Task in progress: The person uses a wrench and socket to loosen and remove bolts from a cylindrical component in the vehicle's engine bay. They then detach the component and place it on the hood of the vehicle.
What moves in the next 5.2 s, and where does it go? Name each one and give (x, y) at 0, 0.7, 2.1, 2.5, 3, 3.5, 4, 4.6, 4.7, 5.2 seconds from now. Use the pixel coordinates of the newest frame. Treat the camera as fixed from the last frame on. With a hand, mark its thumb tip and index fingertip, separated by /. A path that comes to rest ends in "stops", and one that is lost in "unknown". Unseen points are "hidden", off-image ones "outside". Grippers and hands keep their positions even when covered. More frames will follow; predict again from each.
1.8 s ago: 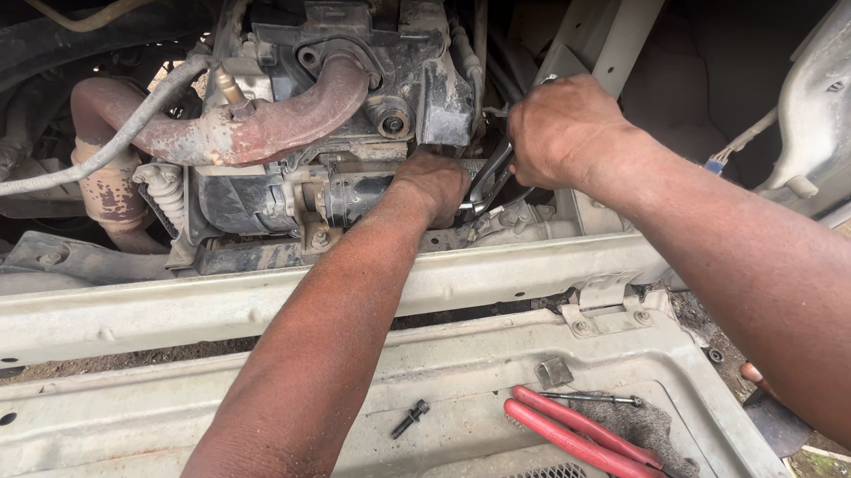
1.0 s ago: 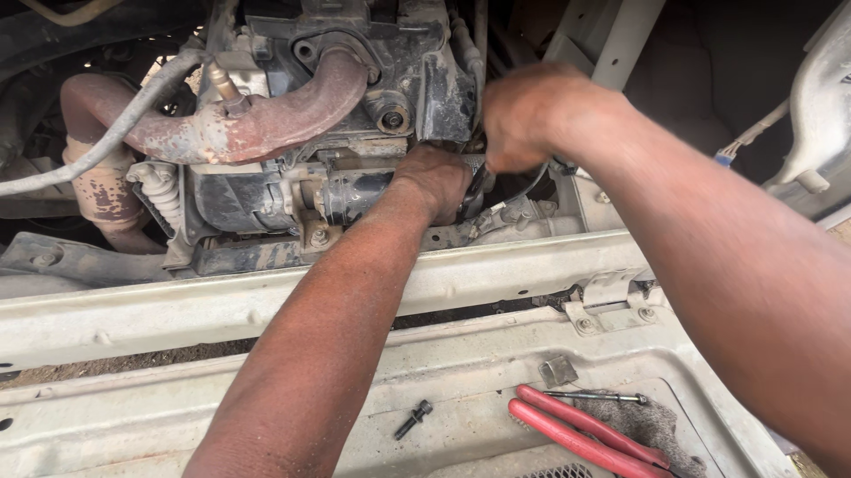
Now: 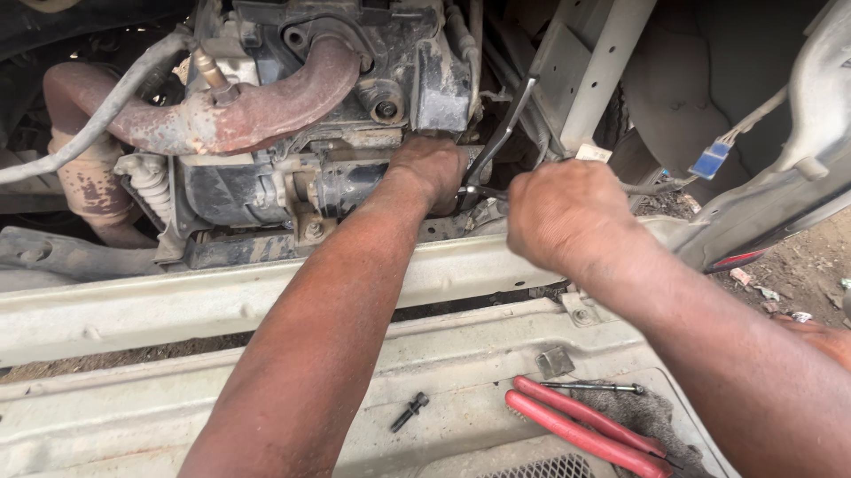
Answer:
chrome ratchet handle: (501, 135) (501, 135) (498, 131) (499, 127) (542, 119) (565, 400) (594, 391) stops
silver double-ended ring spanner: (497, 194) (498, 193) (443, 358) stops
chrome extension bar with socket: hidden hidden (465, 199) (465, 199) (465, 199) (465, 199) (458, 188) (532, 162) (558, 147) (705, 355)
right hand: (530, 210)/(552, 218) (526, 204)/(561, 196) (461, 180)/(478, 181) (470, 172)/(477, 175) (503, 127)/(533, 138) (631, 427)/(614, 391) (451, 208)/(453, 187) (536, 156)/(519, 136) (581, 151)/(578, 121) (742, 354)/(730, 355)

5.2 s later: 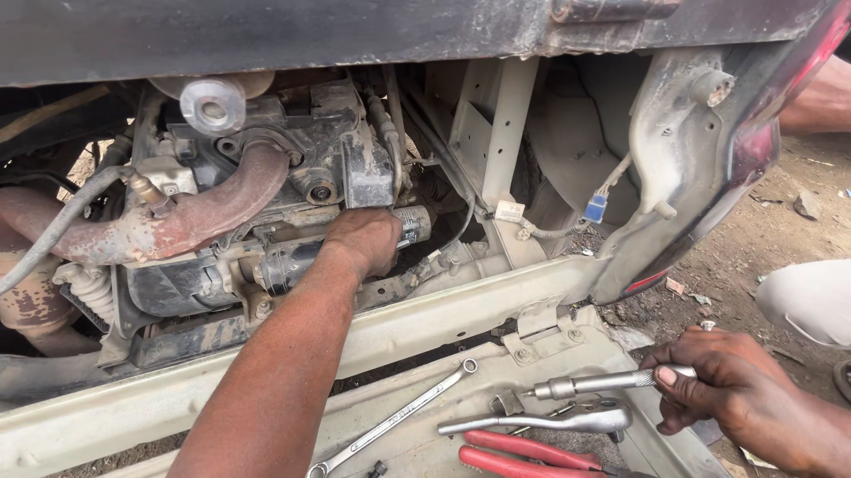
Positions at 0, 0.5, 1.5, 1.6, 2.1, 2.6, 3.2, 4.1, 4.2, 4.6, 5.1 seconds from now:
chrome ratchet handle: (545, 424) (566, 417) (613, 383) (617, 397) (535, 421) (542, 422) (555, 425) stops
silver double-ended ring spanner: (395, 418) (395, 418) (395, 418) (395, 418) (395, 418) (395, 442) (420, 424) (433, 188) (430, 188) (414, 190) (408, 209)
chrome extension bar with socket: (612, 381) (542, 389) stops
left hand: (381, 258)/(382, 248) (384, 254)/(415, 231) (381, 244)/(384, 248) (386, 245)/(390, 250) (380, 256)/(385, 246) (375, 251)/(375, 247) stops
right hand: (650, 373)/(644, 374) (625, 423)/(595, 387) (684, 427)/(630, 374) (698, 444)/(644, 394) (685, 375)/(694, 378) (661, 346)/(657, 368) (426, 454)/(445, 451) (416, 202)/(418, 225) (413, 204)/(417, 223) (401, 209)/(400, 224) (411, 139)/(422, 170)

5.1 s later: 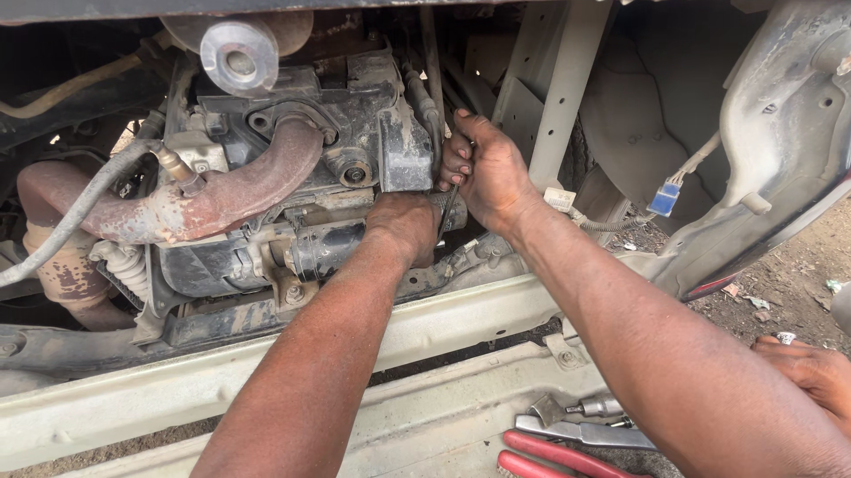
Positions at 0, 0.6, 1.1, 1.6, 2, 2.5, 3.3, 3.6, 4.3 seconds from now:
silver double-ended ring spanner: (451, 193) (484, 276) (498, 240) (474, 188) (458, 176) (461, 193) (450, 463) outside outside
left hand: (412, 254)/(414, 237) (416, 246)/(417, 239) (413, 253)/(421, 234) (409, 256)/(419, 239) (411, 255)/(422, 236) (412, 258)/(423, 234) (408, 236)/(417, 227) (408, 247)/(414, 231) (414, 253)/(410, 234)
right hand: (461, 114)/(471, 149) (461, 308)/(476, 305) (460, 249)/(456, 236) (460, 162)/(471, 195) (466, 159)/(468, 182) (455, 162)/(460, 197) (544, 456)/(487, 420) (435, 245)/(454, 240) (428, 260)/(432, 240)

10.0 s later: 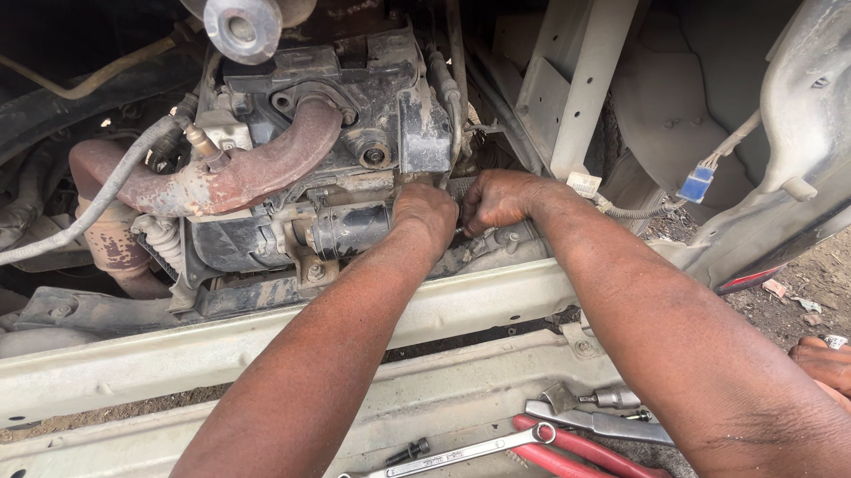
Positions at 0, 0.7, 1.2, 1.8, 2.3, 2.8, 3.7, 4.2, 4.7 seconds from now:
black cylindrical starter motor: (359, 226) (359, 226) (359, 226) (359, 226) (359, 226) (359, 226) (360, 236) (405, 243) (463, 259)
long thin dark bolt: hidden hidden (432, 227) (430, 237) (469, 252) outside stops
left hand: (427, 239)/(427, 218) (436, 227)/(432, 216) (374, 257)/(365, 261) (366, 258)/(353, 270) (354, 255)/(348, 277) (347, 233)/(335, 268) (302, 216)/(305, 253) (302, 217)/(304, 261) (304, 210)/(302, 254)
right hand: (469, 238)/(468, 225) (459, 225)/(460, 209) (430, 229)/(438, 232) (435, 236)/(437, 230) (536, 252)/(535, 231) (569, 470)/(566, 404) (386, 270)/(367, 201) (421, 274)/(407, 202) (491, 266)/(495, 210)

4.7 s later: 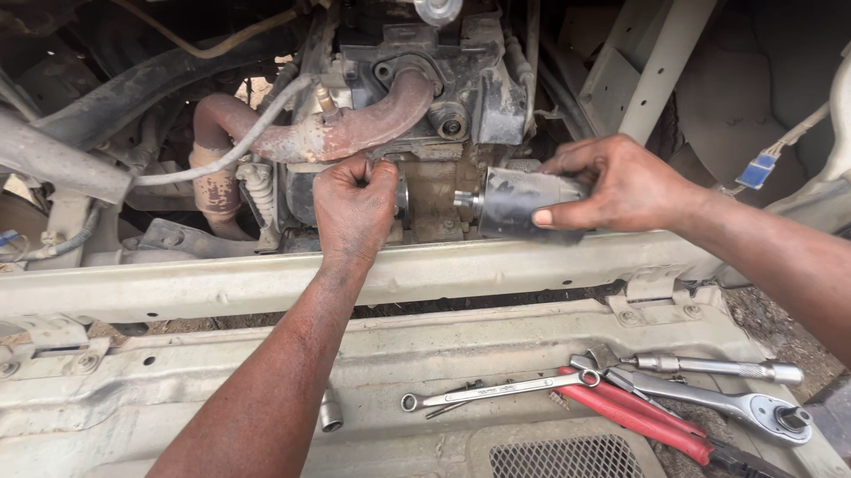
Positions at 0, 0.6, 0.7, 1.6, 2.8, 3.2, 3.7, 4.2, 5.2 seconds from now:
black cylindrical starter motor: (529, 206) (422, 381) (417, 382) (207, 406) stops
chrome ratchet handle: (685, 393) (685, 393) (685, 393) (685, 393) (685, 393) (679, 378) (681, 367) stops
chrome extension bar with socket: (715, 366) (715, 366) (715, 366) hidden (677, 355) (679, 355) (691, 265) (471, 187) (469, 201)
left hand: (386, 165)/(382, 201) (344, 212)/(330, 231) (323, 191)/(327, 205) (321, 198)/(323, 213) (382, 210)/(372, 232) (381, 207)/(371, 223) (378, 206)/(372, 221) (351, 216)/(333, 211) (414, 246)/(402, 220)
right hand: (545, 225)/(548, 181) (434, 443)/(428, 345) (429, 429)/(421, 346) (408, 342)/(386, 299) (689, 369)/(675, 358) (714, 435)/(657, 362) (672, 299)/(635, 276) (464, 196)/(451, 193) (452, 209)/(445, 204)

